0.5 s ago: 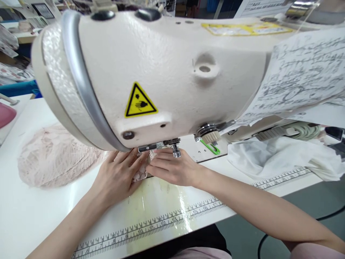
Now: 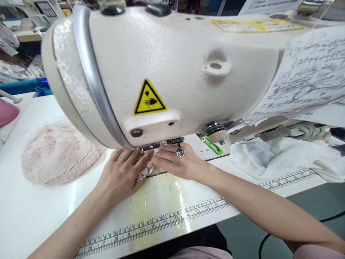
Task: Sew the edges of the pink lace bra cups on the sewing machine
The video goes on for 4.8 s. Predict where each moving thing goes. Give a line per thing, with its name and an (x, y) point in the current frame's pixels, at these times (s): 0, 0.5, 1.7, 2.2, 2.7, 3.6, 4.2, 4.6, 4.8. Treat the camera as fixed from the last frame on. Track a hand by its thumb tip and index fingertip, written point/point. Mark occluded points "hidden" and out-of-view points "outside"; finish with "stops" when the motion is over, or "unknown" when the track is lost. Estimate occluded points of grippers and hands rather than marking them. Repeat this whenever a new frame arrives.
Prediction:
pink lace bra cup: (141, 164) (137, 159) (128, 152) (126, 151) (123, 151) (121, 151) (120, 151) (117, 150) (116, 149)
left hand: (146, 171)/(150, 151) (141, 167)/(146, 158) (143, 164)/(147, 151) (143, 162)/(148, 149) (144, 162)/(144, 151) (145, 161)/(147, 148) (145, 161)/(148, 147) (145, 161)/(145, 149) (145, 161)/(145, 147)
right hand: (160, 152)/(160, 158) (158, 159)/(154, 166) (161, 149)/(155, 153) unknown

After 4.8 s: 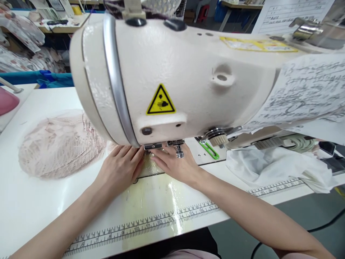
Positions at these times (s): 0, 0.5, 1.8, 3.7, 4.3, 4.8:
pink lace bra cup: (116, 146) (116, 128) (116, 128) hidden hidden hidden
pink lace bra cup: (60, 146) (60, 146) hidden (137, 181) (132, 173) (132, 167)
left hand: (143, 160)/(144, 147) (116, 148)/(115, 147) unknown
right hand: (155, 158)/(150, 150) (156, 152)/(154, 153) (164, 147)/(162, 155) unknown

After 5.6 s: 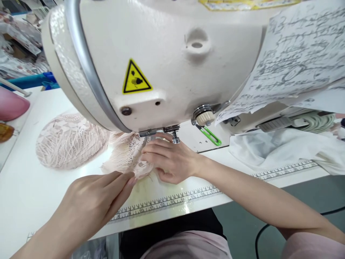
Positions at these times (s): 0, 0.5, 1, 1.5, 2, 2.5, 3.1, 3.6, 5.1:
pink lace bra cup: (130, 155) (133, 151) (134, 151) (135, 153) (137, 152) (137, 150) (136, 149) (132, 147) (130, 144)
left hand: (131, 185)/(130, 181) (143, 163)/(145, 166) (139, 160)/(146, 161) (147, 163)/(147, 153) (151, 165)/(150, 146) (148, 162)/(152, 146) (144, 161)/(151, 150) (139, 157)/(143, 152) (145, 156)/(150, 142)
right hand: (155, 164)/(145, 159) (152, 160)/(150, 158) (155, 157)/(154, 162) (154, 158)/(150, 162) (155, 157)/(150, 161) (159, 147)/(156, 153) (160, 144)/(156, 150) (152, 154)/(147, 157) (158, 140)/(156, 143)

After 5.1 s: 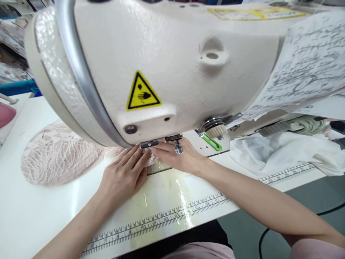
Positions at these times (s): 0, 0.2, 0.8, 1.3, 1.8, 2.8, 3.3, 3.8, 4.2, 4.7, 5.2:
left hand: (145, 166)/(150, 152) (146, 165)/(150, 152) (140, 165)/(144, 162) (138, 164)/(143, 159) (140, 165)/(143, 162) (140, 167)/(147, 153) (142, 169)/(149, 154) (141, 167)/(149, 152) (143, 168)/(150, 151) (144, 166)/(150, 150) (143, 167)/(155, 153)
right hand: (159, 149)/(156, 152) (160, 147)/(157, 151) (159, 154)/(151, 155) (153, 157)/(153, 162) (150, 158)/(149, 162) (154, 158)/(149, 164) unknown

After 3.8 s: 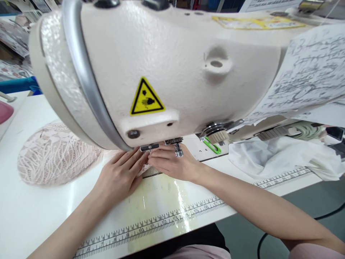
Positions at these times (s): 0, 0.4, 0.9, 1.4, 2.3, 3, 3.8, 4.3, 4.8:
pink lace bra cup: (131, 158) (131, 156) (130, 155) (127, 154) (125, 154) (126, 154) (128, 155) (129, 154) (126, 153)

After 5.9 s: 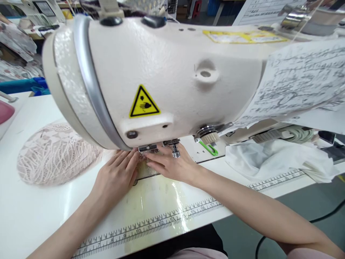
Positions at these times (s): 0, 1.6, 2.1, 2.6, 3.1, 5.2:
pink lace bra cup: (118, 153) (114, 151) (112, 150) (111, 144) (103, 121) hidden
pink lace bra cup: (58, 154) (58, 154) (58, 154) (58, 154) (58, 154) (137, 182)
left hand: (137, 164)/(140, 153) (138, 166)/(144, 152) (137, 164)/(144, 149) (137, 151)/(138, 148) (92, 140)/(94, 120) (143, 168)/(149, 150)
right hand: (148, 162)/(145, 152) (150, 162)/(143, 151) (152, 157)/(148, 149) (153, 151)/(150, 146) (155, 155)/(147, 148) unknown

